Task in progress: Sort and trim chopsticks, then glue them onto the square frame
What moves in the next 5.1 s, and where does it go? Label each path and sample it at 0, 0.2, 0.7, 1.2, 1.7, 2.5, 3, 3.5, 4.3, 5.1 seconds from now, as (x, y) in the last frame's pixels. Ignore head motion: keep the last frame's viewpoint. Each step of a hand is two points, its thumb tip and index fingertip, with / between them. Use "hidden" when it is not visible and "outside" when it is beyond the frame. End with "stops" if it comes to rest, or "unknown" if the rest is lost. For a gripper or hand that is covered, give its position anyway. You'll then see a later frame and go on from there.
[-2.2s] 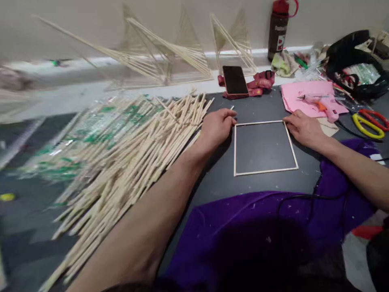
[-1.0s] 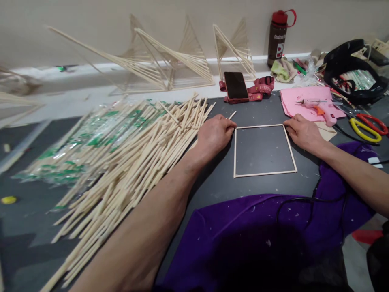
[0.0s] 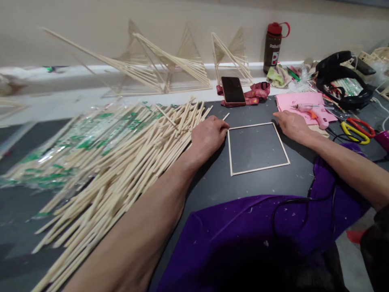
left hand: (225, 128)/(230, 129) (225, 128)/(230, 129) (221, 127)/(227, 127) (225, 131)/(228, 132) (226, 131)/(230, 134) (222, 130)/(225, 127) (233, 140)/(223, 145) (229, 139)/(222, 144) (210, 135)/(206, 136) (223, 133)/(220, 136)
right hand: (279, 120)/(273, 118) (279, 118)/(276, 118) (280, 118)/(281, 123) (279, 124)/(274, 123) (279, 125)/(274, 126) (280, 126)/(276, 127) (274, 135)/(278, 135) (275, 132)/(278, 135) (276, 129)/(280, 133) (281, 130)/(282, 134)

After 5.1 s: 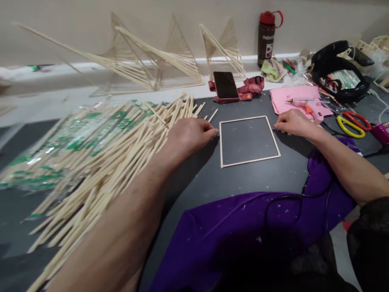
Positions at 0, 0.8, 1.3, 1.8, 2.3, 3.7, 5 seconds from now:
purple cloth: (258, 225) (258, 225) (258, 225) (270, 230) hidden (250, 222) (233, 232)
left hand: (215, 130)/(213, 133) (223, 129)/(213, 134) (267, 162)/(261, 166) (246, 210)/(252, 210) unknown
right hand: (275, 126)/(277, 130) (285, 144)/(282, 142) (283, 141)/(282, 143) (283, 141)/(282, 142) (278, 135)/(280, 136) (308, 171)/(308, 171) (305, 166)/(305, 167)

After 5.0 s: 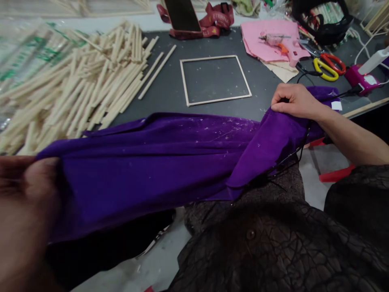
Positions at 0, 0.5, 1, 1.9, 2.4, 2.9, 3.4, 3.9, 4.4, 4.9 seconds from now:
purple cloth: (194, 158) (196, 153) (200, 154) (199, 160) (197, 163) (199, 158) (195, 157) (189, 147) (196, 141) (196, 141)
right hand: (272, 108)/(274, 110) (271, 108)/(273, 110) (268, 106)/(269, 106) (255, 163)/(261, 148) (263, 154)/(259, 156) (272, 161)/(270, 164) (197, 94)/(220, 107) (171, 116)/(188, 123) (184, 113)/(197, 125) (177, 78)/(193, 103)

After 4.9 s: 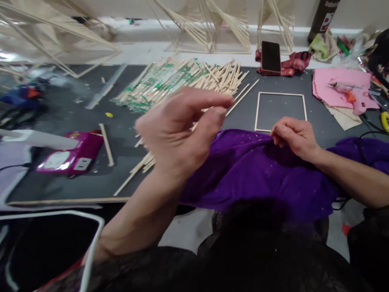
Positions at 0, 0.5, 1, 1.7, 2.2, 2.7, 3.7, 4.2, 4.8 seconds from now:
left hand: (224, 109)/(233, 103) (287, 159)/(294, 154) (296, 192)/(300, 186) (296, 191)/(301, 186) (296, 190)/(299, 185) (295, 194)/(300, 184) (257, 128)/(255, 132) stops
right hand: (274, 127)/(272, 140) (288, 97)/(282, 115) (288, 140)/(284, 142) (295, 109)/(296, 115) (293, 114)/(294, 117) (233, 118)/(239, 121) (269, 67)/(278, 75) (277, 65)/(280, 70) (308, 84)/(306, 87)

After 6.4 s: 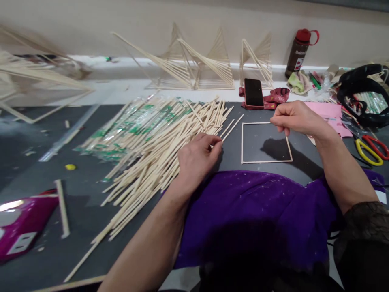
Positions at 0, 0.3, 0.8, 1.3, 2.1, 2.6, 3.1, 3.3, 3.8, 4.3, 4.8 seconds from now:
bunch of wooden chopsticks: hidden hidden hidden hidden hidden (169, 132) (121, 100) (141, 32) (210, 76) (199, 116) (202, 124)
left hand: (219, 141)/(222, 142) (209, 135)/(213, 135) (248, 159)/(248, 160) unknown
right hand: (271, 123)/(277, 128) (245, 187)/(257, 189) (227, 227)/(245, 220) (208, 157)/(211, 160) (201, 132)/(190, 133) (185, 127)/(187, 133) (151, 105)/(148, 113) (153, 80)/(163, 84) (197, 82)/(204, 90) (198, 135)/(201, 137) (213, 149)/(218, 153)

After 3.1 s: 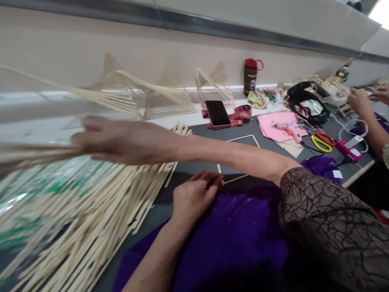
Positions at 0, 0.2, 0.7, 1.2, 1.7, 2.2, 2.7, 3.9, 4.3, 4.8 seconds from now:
bunch of wooden chopsticks: (46, 154) (79, 78) (171, 108) (163, 149) (169, 156) (168, 158) (189, 157) (173, 177) hidden hidden
single wooden chopstick: hidden hidden hidden hidden hidden hidden (190, 131) (196, 161) (186, 175) (191, 175)
left hand: (220, 177)/(222, 177) (221, 179)/(226, 177) (215, 174)/(219, 175) (167, 158)/(172, 147) (183, 164)/(190, 159) (179, 163)/(185, 160) (189, 165)/(198, 163) (182, 164)/(187, 159) (194, 166)/(192, 170) (199, 166)/(193, 172)
right hand: (96, 150)/(90, 160) (99, 123)/(112, 125) (157, 116)/(166, 122) (166, 169)/(170, 170) (187, 180)/(194, 182) (175, 136)/(166, 133) (191, 79)/(187, 88) (183, 121)/(192, 126) (173, 148)/(169, 143) (186, 143)/(179, 148)

